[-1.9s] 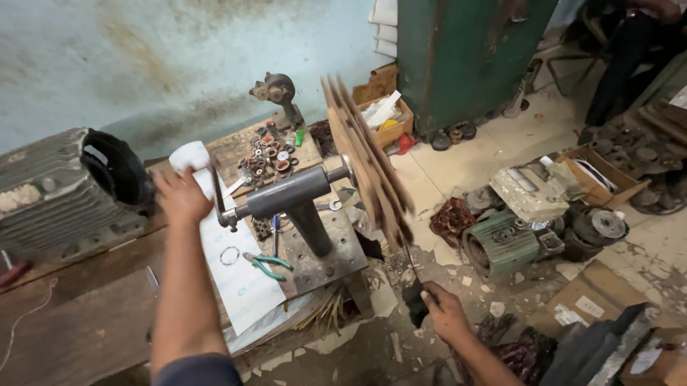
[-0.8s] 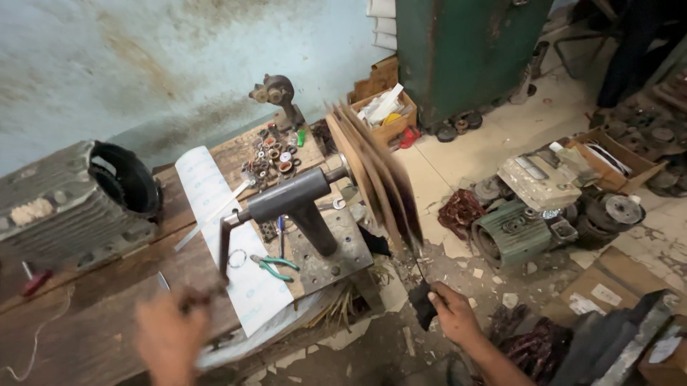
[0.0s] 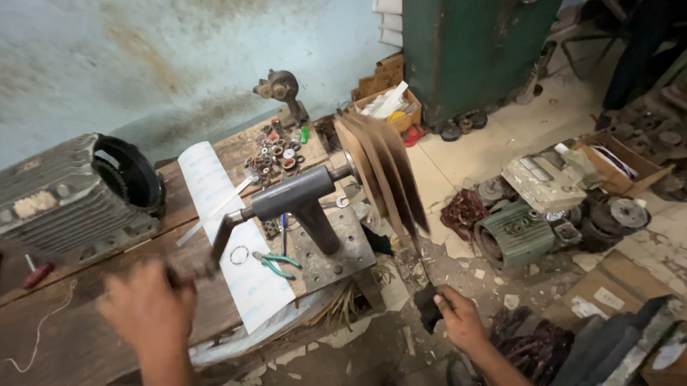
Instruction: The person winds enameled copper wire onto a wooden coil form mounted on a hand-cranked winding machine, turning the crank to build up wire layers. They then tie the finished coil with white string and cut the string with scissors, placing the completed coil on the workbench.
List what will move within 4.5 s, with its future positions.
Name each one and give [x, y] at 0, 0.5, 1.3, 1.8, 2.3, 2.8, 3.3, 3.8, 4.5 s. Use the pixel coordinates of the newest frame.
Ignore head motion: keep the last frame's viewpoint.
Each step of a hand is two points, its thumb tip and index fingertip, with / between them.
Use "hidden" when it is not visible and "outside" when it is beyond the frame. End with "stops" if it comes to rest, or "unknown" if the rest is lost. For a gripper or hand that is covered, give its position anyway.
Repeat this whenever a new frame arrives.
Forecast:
metal hand crank: [218, 247] [232, 226] [246, 243] [225, 192] [199, 206] [237, 258] [229, 221] [206, 198] [203, 210]
wooden coil form: [380, 174] [369, 147] [366, 159] [371, 165] [365, 144] [374, 162] [374, 150] [366, 150] [366, 143]
enameled copper wire: [422, 263] [412, 244] [417, 260] [421, 264] [416, 243] [424, 274] [415, 246] [423, 262] [418, 247]
left hand: [184, 285]/[167, 283] [257, 247]/[233, 227] [269, 278]/[247, 266] [221, 197]/[202, 177] [164, 196]/[146, 210] [240, 309]/[228, 299] [257, 234]/[236, 217] [170, 180]/[150, 178] [154, 198]/[144, 211]

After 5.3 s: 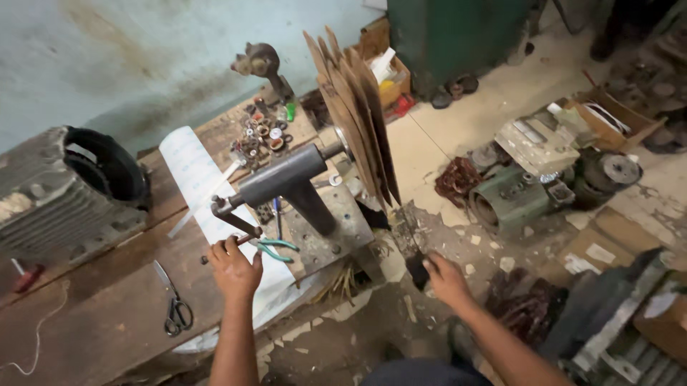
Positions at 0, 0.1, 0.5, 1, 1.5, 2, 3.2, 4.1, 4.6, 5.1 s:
wooden coil form: [355, 120] [355, 120] [366, 130] stops
black cloth pad: [418, 269] [411, 259] [409, 264] [450, 273] [301, 227] [290, 228] stops
teal-handled pliers: [275, 248] [275, 248] [275, 248] [275, 248] [275, 248] [279, 221] [446, 224] [421, 219] [422, 220] [432, 252]
enameled copper wire: [408, 229] [403, 225] [399, 230] [417, 238] hidden hidden [409, 232] [412, 234] [400, 217] [398, 212]
left hand: [260, 252]/[234, 236] [260, 258]/[234, 241] [329, 250]/[313, 238] [405, 217]/[401, 211] [423, 212]/[415, 199] [427, 230]/[426, 206] [405, 232]/[399, 213] stops
right hand: [425, 261]/[428, 254] [420, 253]/[418, 247] [419, 262]/[415, 251] [458, 268]/[456, 262] [313, 261]/[310, 255] [281, 259]/[276, 251] [465, 239]/[463, 226] [438, 227]/[439, 213] [435, 232]/[442, 214] [440, 266]/[435, 261]

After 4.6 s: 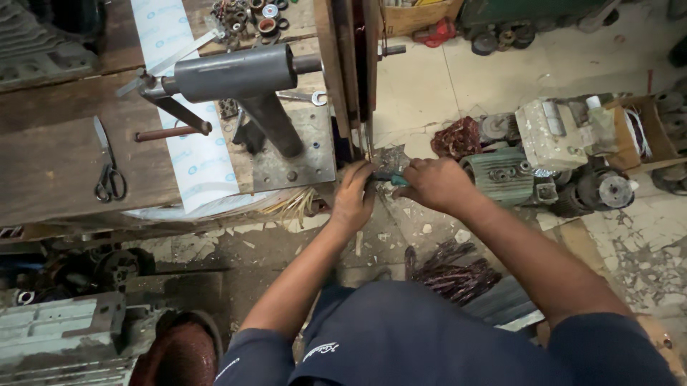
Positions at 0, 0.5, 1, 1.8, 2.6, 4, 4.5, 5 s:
teal-handled pliers: [391, 179] [392, 209] [392, 205] [515, 200] [244, 170] [221, 149] stops
enameled copper wire: [370, 166] [370, 161] [365, 167] [355, 185] [370, 179] outside outside outside
left hand: [371, 186]/[374, 165] [371, 187]/[374, 165] [367, 193]/[370, 170] [350, 188]/[352, 180] [365, 204]/[369, 194] outside outside outside
right hand: [398, 195]/[414, 180] [394, 224]/[391, 218] [393, 224]/[390, 216] [496, 199]/[510, 200] [267, 192]/[265, 174] outside outside outside

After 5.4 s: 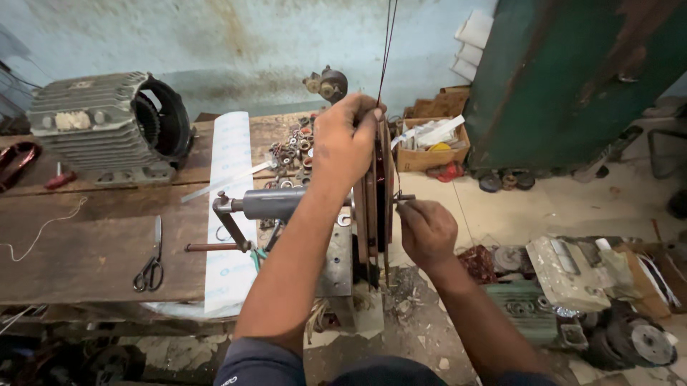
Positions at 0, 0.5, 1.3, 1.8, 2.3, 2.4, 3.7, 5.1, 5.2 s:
enameled copper wire: [381, 86] [381, 91] [379, 94] [375, 93] [375, 95] [375, 94] [364, 96] [365, 93] [359, 91]
right hand: [403, 208]/[403, 204] [398, 195]/[401, 188] [400, 187]/[413, 165] [398, 208]/[408, 200] [400, 208]/[406, 205] [400, 208]/[407, 205] [404, 194]/[398, 188] [458, 231]/[453, 226] [433, 220]/[427, 213]

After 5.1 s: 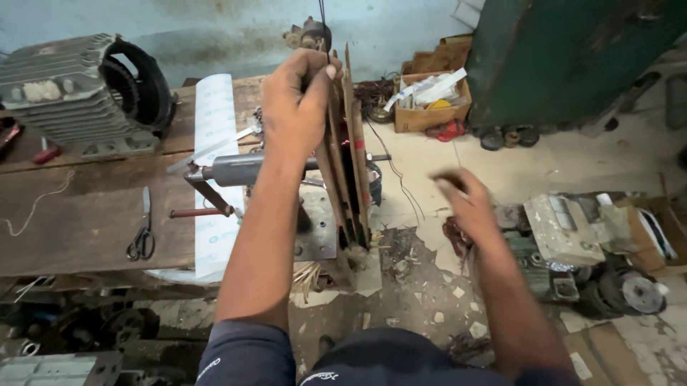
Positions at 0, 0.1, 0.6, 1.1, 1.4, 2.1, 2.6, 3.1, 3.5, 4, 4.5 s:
enameled copper wire: [325, 43] [327, 42] [334, 52] [345, 41] [336, 40] [342, 47] [338, 45] [344, 41] [350, 43] [365, 39] [370, 56]
left hand: [327, 69]/[330, 66] [327, 68]/[331, 66] [328, 67]/[333, 66] [329, 66]/[336, 61] [330, 66]/[336, 63] [329, 70]/[334, 69] [333, 69]/[337, 65] [337, 69]/[340, 64] [334, 71]/[337, 64] [337, 74]/[340, 66] [341, 91]/[343, 81]
right hand: [444, 192]/[440, 187] [416, 181]/[411, 175] [427, 183]/[420, 177] [449, 252]/[450, 244] [441, 153]/[438, 143] [463, 190]/[460, 183] [488, 171]/[489, 164] [408, 155]/[422, 127] [409, 136]/[401, 131] [497, 247]/[499, 237] [388, 137]/[386, 124]

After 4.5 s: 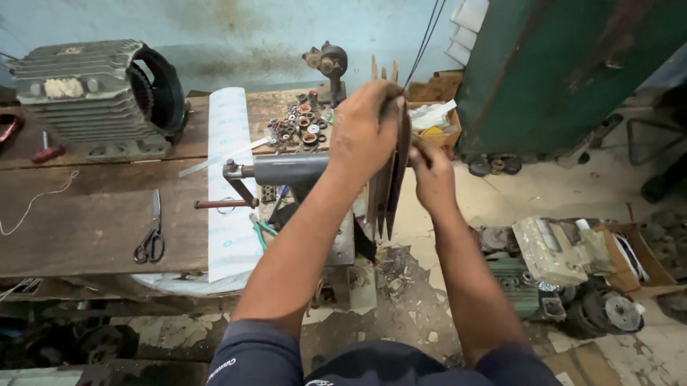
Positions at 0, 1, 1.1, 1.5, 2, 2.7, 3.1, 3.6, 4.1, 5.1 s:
enameled copper wire: [412, 73] [438, 58] [435, 57] [436, 67] [395, 86] [432, 38] [414, 56] [396, 69] [401, 66] [413, 26]
left hand: [396, 99]/[398, 91] [420, 69]/[429, 64] [416, 66]/[428, 60] [427, 71]/[426, 66] [375, 71]/[373, 72] [414, 59]/[416, 44] [410, 44]/[404, 36] [401, 48]/[390, 43] [424, 30]/[429, 20] outside
right hand: [415, 149]/[412, 137] [405, 68]/[398, 61] [408, 68]/[404, 59] [406, 95]/[414, 78] [414, 91]/[417, 83] [405, 76]/[399, 69] [422, 58]/[414, 57] [411, 39]/[407, 27] [416, 49]/[408, 43] [415, 36]/[414, 29]

